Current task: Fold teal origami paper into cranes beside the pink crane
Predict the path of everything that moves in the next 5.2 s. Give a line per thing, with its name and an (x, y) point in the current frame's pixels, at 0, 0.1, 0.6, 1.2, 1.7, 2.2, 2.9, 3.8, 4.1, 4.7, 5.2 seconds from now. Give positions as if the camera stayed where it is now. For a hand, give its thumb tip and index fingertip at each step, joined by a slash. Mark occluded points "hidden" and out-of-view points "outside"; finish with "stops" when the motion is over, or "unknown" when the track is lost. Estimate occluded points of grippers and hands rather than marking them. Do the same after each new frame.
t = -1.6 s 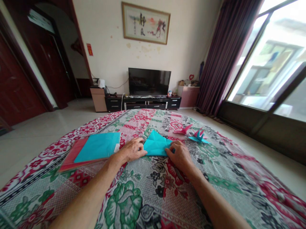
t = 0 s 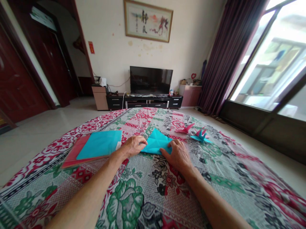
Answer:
partly folded teal origami paper: (157, 143) (157, 143) (156, 147) (156, 152) (159, 153) (157, 149) (154, 148) (169, 126) (174, 129) (167, 128) (165, 130)
left hand: (144, 146)/(147, 147) (143, 146)/(149, 145) (146, 159)/(153, 159) (153, 140)/(156, 139) (159, 155)/(163, 150) (156, 150)/(157, 144) (149, 140)/(148, 126) (161, 144)/(162, 141) (159, 138)/(156, 138) (153, 134)/(151, 136) (151, 134)/(149, 137)
right hand: (162, 149)/(168, 148) (162, 149)/(168, 147) (163, 152)/(165, 147) (164, 150)/(162, 144) (166, 147)/(167, 142) (164, 146)/(166, 143) (161, 145)/(164, 136) (170, 136)/(175, 137) (170, 137)/(174, 137) (171, 135)/(172, 136) (170, 136)/(172, 136)

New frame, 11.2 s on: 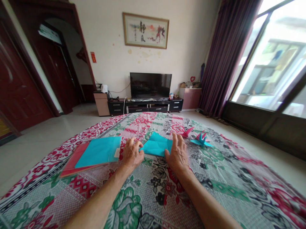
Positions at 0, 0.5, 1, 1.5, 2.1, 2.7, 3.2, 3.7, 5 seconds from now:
left hand: (140, 149)/(141, 147) (140, 150)/(143, 150) (140, 150)/(143, 150) (140, 150)/(143, 150) (138, 150)/(142, 150) (138, 142)/(141, 141) (143, 144)/(145, 144) (149, 152)/(152, 153) (150, 155)/(154, 155)
right hand: (169, 149)/(172, 136) (164, 150)/(162, 152) (160, 150)/(160, 149) (151, 160)/(145, 155) (150, 162)/(146, 154) (150, 162)/(146, 154) (149, 162)/(146, 154) (152, 159)/(150, 155) (159, 162)/(156, 156)

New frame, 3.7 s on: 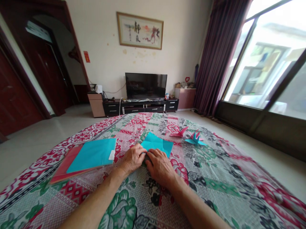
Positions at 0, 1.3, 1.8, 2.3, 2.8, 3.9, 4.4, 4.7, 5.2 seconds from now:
right hand: (147, 160)/(146, 156) (154, 163)/(151, 157) (156, 165)/(152, 156) (156, 165)/(152, 156) (156, 166)/(153, 155) (157, 163)/(157, 154) (157, 158)/(157, 159) (152, 152)/(158, 152) (161, 153)/(163, 152)

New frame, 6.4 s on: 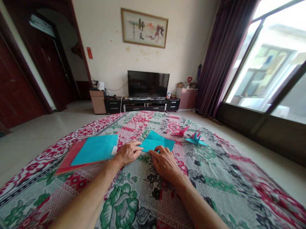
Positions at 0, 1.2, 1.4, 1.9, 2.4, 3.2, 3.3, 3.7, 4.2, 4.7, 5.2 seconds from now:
partly folded teal origami paper: (156, 142) (156, 144) (154, 142) (153, 144) stops
left hand: (140, 151)/(144, 151) (140, 148)/(143, 145) (141, 147)/(146, 143) (137, 147)/(148, 140) (137, 149)/(145, 146) (136, 150)/(140, 150) (136, 150)/(139, 150) (135, 153)/(139, 154) stops
right hand: (154, 156)/(149, 153) (168, 151)/(167, 156) (157, 154)/(155, 147) (160, 157)/(152, 154) (163, 154)/(158, 155) (150, 165)/(149, 157) (149, 168)/(149, 156) (158, 161)/(155, 159) (162, 161)/(157, 159) (163, 162)/(155, 158) (161, 153)/(163, 159)

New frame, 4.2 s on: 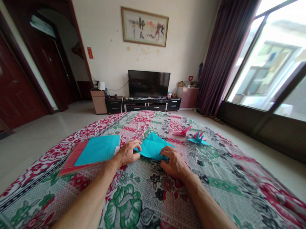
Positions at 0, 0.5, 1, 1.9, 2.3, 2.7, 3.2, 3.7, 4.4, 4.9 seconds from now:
left hand: (137, 153)/(141, 153) (138, 154)/(143, 153) (142, 154)/(142, 153) (148, 154)/(144, 157) (148, 153)/(144, 157) (147, 153)/(144, 156) (147, 152)/(145, 156) (147, 152)/(145, 155) (145, 149)/(144, 155) (143, 147)/(149, 147)
right hand: (165, 161)/(160, 159) (166, 162)/(158, 159) (164, 154)/(166, 160) (166, 151)/(167, 153) (167, 151)/(168, 152) (168, 151)/(168, 152) (169, 150)/(168, 152) (169, 150)/(168, 150) (161, 151)/(164, 148) (161, 151)/(161, 147)

